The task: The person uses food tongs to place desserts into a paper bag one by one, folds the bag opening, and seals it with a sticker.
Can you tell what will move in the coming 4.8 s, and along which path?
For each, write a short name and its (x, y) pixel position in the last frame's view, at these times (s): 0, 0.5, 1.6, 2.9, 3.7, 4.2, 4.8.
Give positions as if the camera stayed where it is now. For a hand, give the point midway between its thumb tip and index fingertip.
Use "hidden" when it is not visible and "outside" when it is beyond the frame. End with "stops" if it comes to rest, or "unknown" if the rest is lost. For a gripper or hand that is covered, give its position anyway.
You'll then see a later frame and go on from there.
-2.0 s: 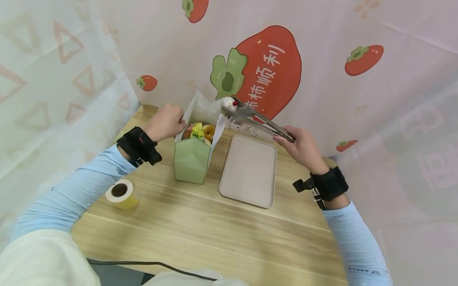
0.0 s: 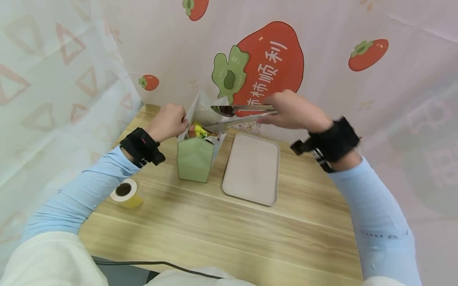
paper bag with landscape print: (198, 149) (200, 147) (199, 147) (204, 137) (201, 146) (213, 157) (240, 205)
metal food tongs: (240, 115) (273, 147) (271, 172) stops
left hand: (176, 122) (176, 119) (180, 126) (197, 138) (177, 139) (183, 136) (219, 179)
right hand: (255, 118) (283, 168) (267, 188) (207, 107) (211, 113) (243, 132) (276, 196)

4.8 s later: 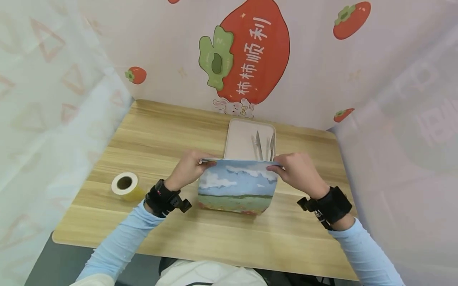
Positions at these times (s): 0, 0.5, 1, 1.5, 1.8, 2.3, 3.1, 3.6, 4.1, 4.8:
left hand: (214, 163) (214, 166) (215, 173) (220, 173) (225, 174) (234, 173) (235, 172) (237, 172) (235, 173) (218, 166)
right hand: (271, 173) (269, 174) (265, 175) (267, 180) (245, 177) (240, 175) (262, 177) (269, 177) (269, 179) (273, 178)

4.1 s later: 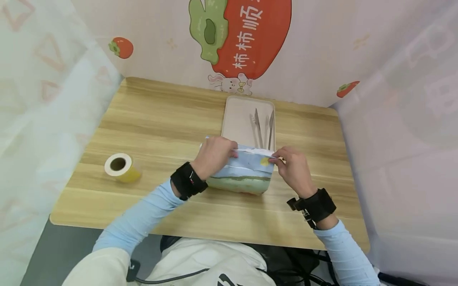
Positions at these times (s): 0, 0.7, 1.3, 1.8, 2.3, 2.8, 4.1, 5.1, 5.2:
roll of yellow stickers: (122, 168) (122, 168) (122, 168) (122, 168) (122, 168) (117, 163) (105, 163) stops
left hand: (231, 154) (212, 147) (220, 147) (212, 147) (134, 151) (111, 169) (106, 166) (110, 167) (111, 167)
right hand: (268, 160) (271, 159) (280, 157) (277, 158) (203, 156) (115, 139) (107, 157) (111, 159) (113, 160)

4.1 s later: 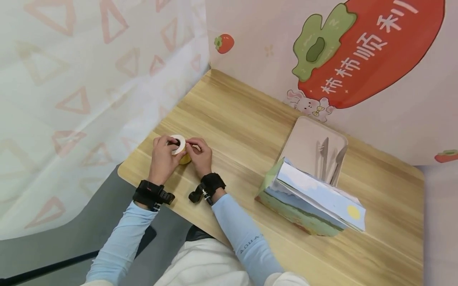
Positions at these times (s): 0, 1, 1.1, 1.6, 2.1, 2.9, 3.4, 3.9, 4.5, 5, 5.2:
right hand: (182, 143) (185, 146) (186, 147) (186, 146) (186, 146) (186, 147) (186, 146) (185, 146) (189, 145) (186, 148) (190, 148)

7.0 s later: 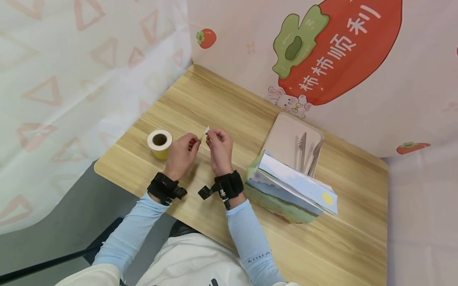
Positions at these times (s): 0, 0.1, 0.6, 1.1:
yellow sticker strip: (204, 133) (200, 135) (206, 141) (236, 144)
left hand: (195, 142) (195, 142) (202, 149) (225, 144)
right hand: (206, 131) (207, 129) (201, 129) (236, 131)

